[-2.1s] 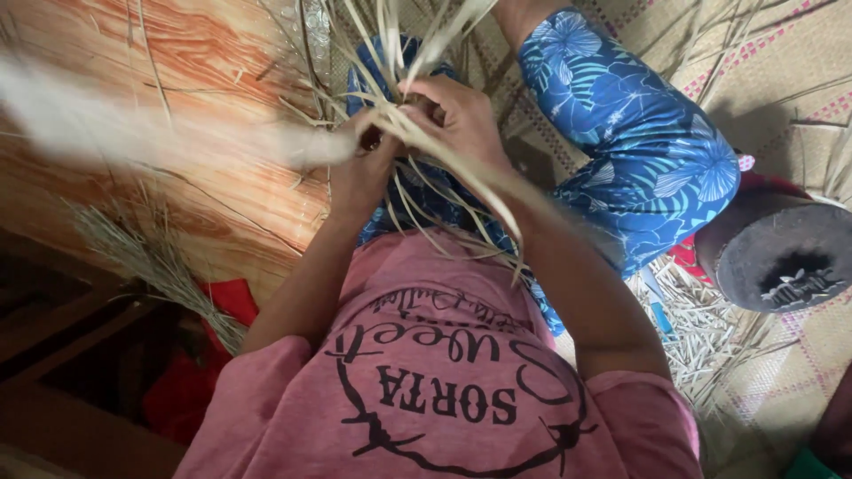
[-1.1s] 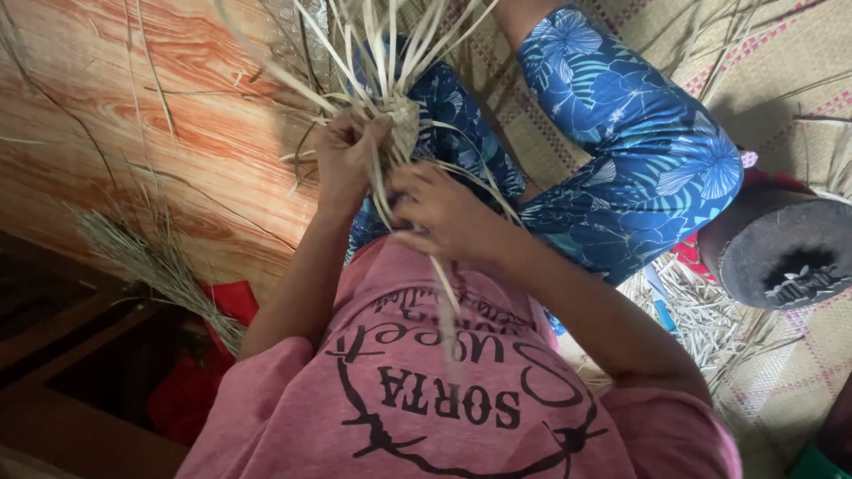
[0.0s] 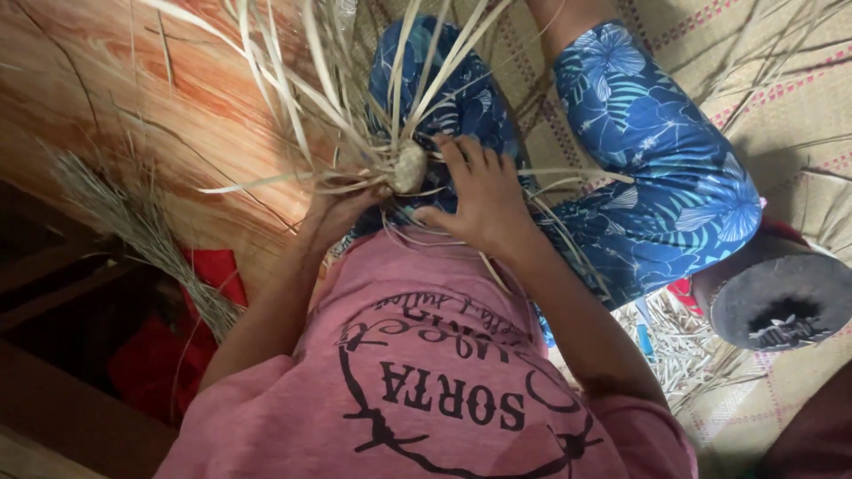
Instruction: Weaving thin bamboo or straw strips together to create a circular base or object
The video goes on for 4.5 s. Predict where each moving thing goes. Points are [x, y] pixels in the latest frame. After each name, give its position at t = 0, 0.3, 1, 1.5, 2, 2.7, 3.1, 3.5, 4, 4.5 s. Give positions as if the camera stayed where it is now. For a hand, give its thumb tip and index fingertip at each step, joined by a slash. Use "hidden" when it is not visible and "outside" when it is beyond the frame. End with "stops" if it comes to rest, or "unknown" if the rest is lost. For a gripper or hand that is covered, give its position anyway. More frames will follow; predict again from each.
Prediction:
woven straw piece with long loose strips: [407, 166] [415, 146] [428, 123] [425, 87] [462, 64] [451, 124] [455, 120] [445, 122] [446, 160] [455, 151]
left hand: [386, 189]/[381, 185] [402, 171]/[394, 162] [355, 62]/[350, 45] [399, 110]/[384, 83] [440, 78]/[438, 80] [393, 84]/[393, 15] [400, 149]/[402, 118] [439, 125]/[441, 132] [458, 168]/[444, 154] [467, 160]/[446, 129]
right hand: [416, 210]/[437, 131] [397, 221]/[444, 124] [452, 167]/[462, 167] [431, 143]/[466, 88] [460, 115]/[521, 29] [468, 170]/[484, 121] [463, 166]/[486, 126] [457, 173]/[474, 128] [471, 169]/[446, 154] [458, 151]/[449, 140]

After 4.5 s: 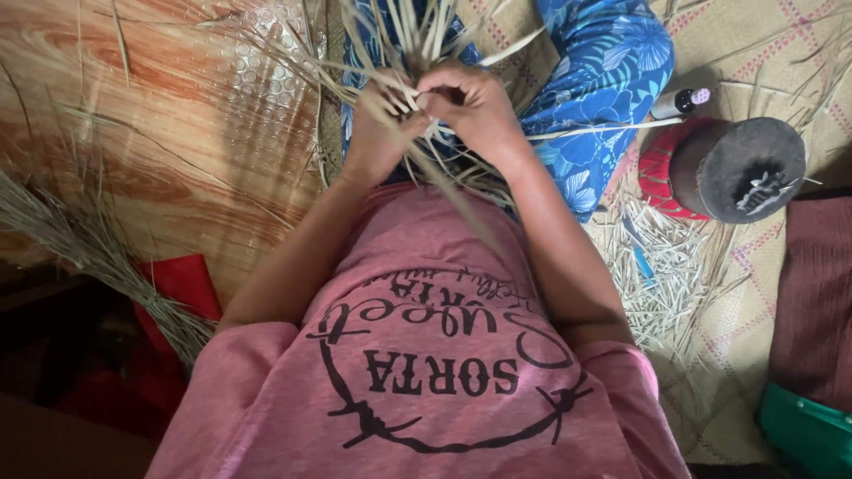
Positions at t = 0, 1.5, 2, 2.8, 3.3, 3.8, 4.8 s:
left hand: [435, 112]/[412, 87] [368, 134]/[369, 118] [400, 99]/[386, 110] [416, 96]/[417, 99] [395, 107]/[398, 105] [398, 109]/[407, 97] [403, 107]/[405, 109]
right hand: [426, 104]/[417, 91] [438, 90]/[435, 73] [429, 93]/[427, 73] [435, 94]/[426, 73] [437, 91]/[429, 71] [427, 97]/[416, 80] [438, 94]/[437, 93]

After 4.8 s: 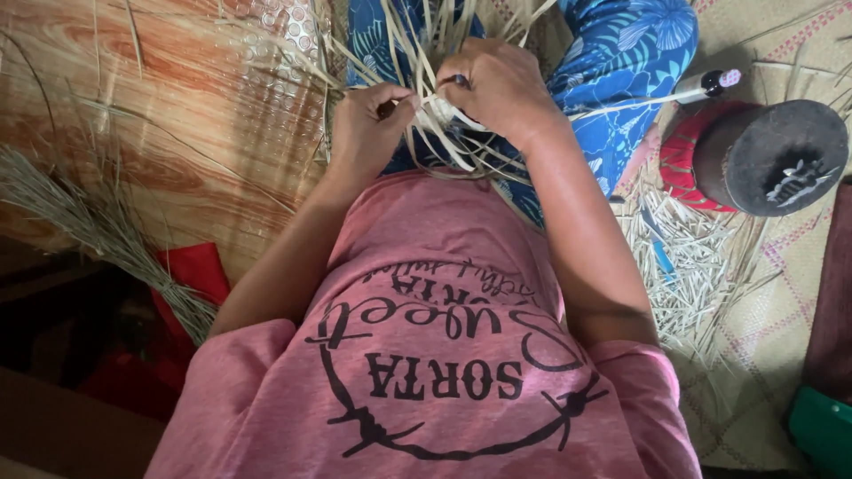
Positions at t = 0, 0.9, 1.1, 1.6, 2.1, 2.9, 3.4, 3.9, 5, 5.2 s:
left hand: [413, 102]/[415, 103] [409, 106]/[420, 101] [408, 106]/[418, 100] [414, 105]/[419, 99] [412, 111]/[418, 105] [421, 110]/[425, 106] [417, 111]/[427, 113] [427, 111]/[433, 115] [417, 107]/[419, 128] [418, 102]/[424, 127]
right hand: [450, 87]/[449, 86] [438, 100]/[428, 89] outside [434, 101]/[422, 90] [432, 98]/[427, 85] [426, 104]/[422, 96] [432, 109]/[427, 104] [430, 76]/[419, 68] [436, 101]/[429, 94] [442, 123]/[438, 121]

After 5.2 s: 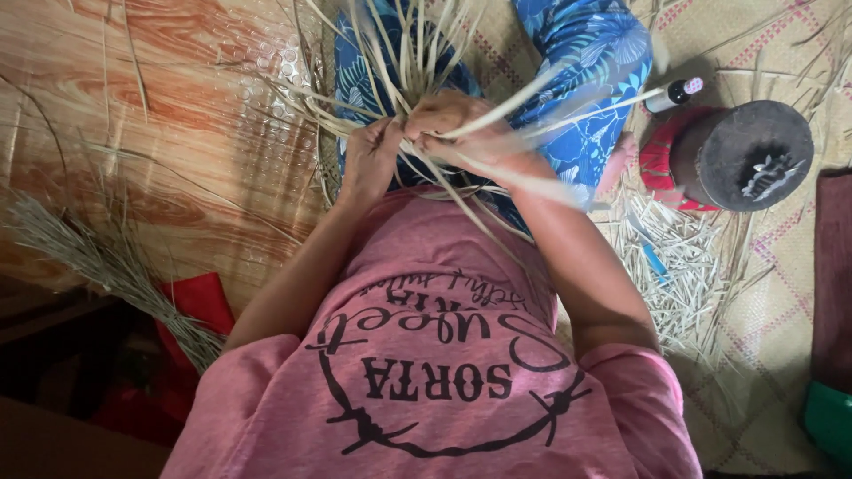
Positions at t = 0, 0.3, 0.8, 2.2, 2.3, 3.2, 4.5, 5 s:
woven straw piece with long loose strips: [414, 133] [418, 134] [419, 131] [424, 127] [425, 127] [428, 130] [438, 129] [429, 127]
left hand: [397, 125]/[405, 148] [403, 131]/[408, 143] [405, 125]/[406, 130] [415, 131]/[418, 123] [415, 133]/[419, 120] [423, 119]/[429, 135] [406, 156]/[405, 131] [361, 89]/[362, 21]
right hand: [419, 142]/[415, 141] [418, 116]/[407, 121] [412, 108]/[407, 100] [427, 88]/[426, 96] [427, 101]/[421, 98] [479, 183]/[484, 170] [456, 151]/[450, 144] [435, 165]/[442, 142]

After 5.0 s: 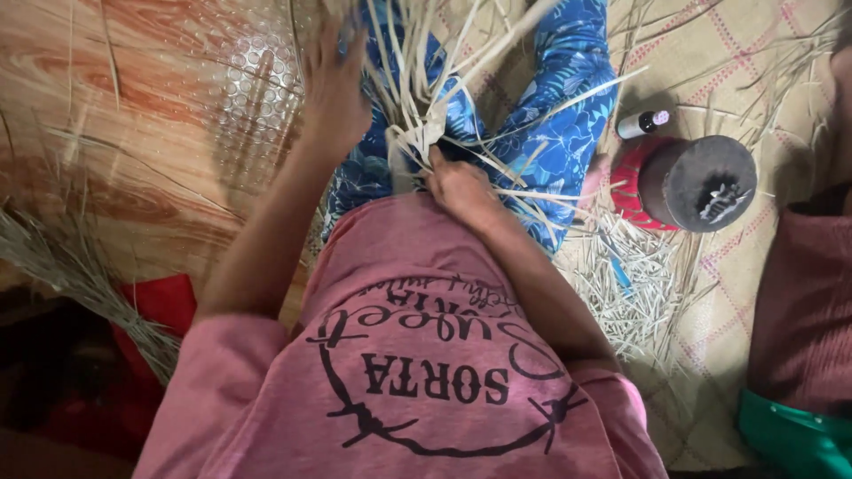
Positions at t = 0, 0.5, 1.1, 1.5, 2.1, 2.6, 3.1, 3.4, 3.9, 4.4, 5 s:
left hand: [360, 90]/[368, 24] [419, 118]/[423, 117] [425, 128]/[432, 125] [393, 148]/[399, 134] [432, 128]/[433, 124] [379, 122]/[394, 111] [411, 136]/[389, 127] [423, 132]/[422, 134] [419, 126]/[422, 124] [422, 137]/[418, 134] [400, 132]/[405, 133]
right hand: [428, 171]/[435, 149] [427, 178]/[434, 164] [432, 136]/[442, 123] [425, 149]/[427, 134] [373, 175]/[365, 170] [453, 108]/[470, 48] [447, 116]/[452, 54] [454, 115]/[437, 55] [481, 156]/[471, 158] [443, 140]/[428, 117] [444, 123]/[432, 100]

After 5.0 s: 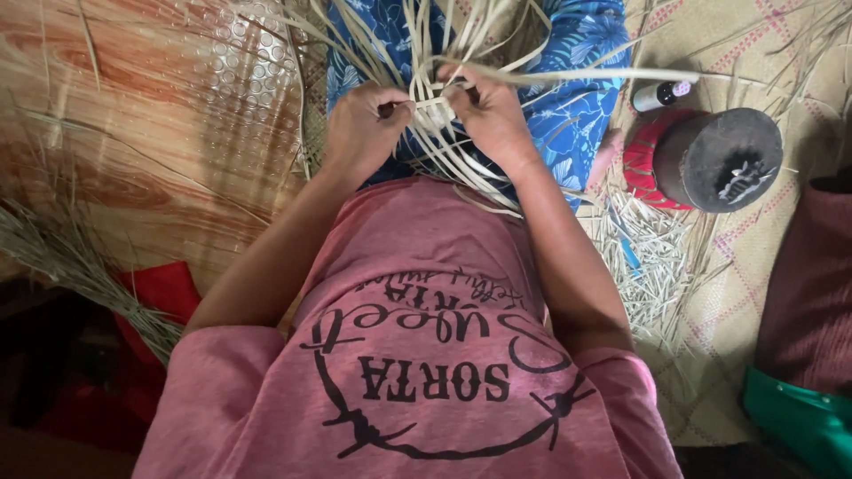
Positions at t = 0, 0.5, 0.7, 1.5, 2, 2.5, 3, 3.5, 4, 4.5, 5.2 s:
left hand: [404, 108]/[410, 108] [410, 112]/[423, 109] [415, 111]/[426, 111] [415, 116]/[424, 109] [411, 107]/[426, 112] [428, 118]/[429, 127] [426, 117]/[431, 122] [427, 121]/[433, 108] [419, 110]/[430, 116] [428, 120]/[440, 113] [407, 110]/[417, 107]
right hand: [452, 97]/[438, 72] [446, 117]/[424, 104] [426, 108]/[424, 100] [425, 100]/[425, 92] [435, 126]/[433, 125] [441, 105]/[433, 96] [434, 90]/[427, 85] [437, 99]/[434, 86] [435, 119]/[435, 123] [440, 100]/[439, 99] [435, 125]/[423, 123]

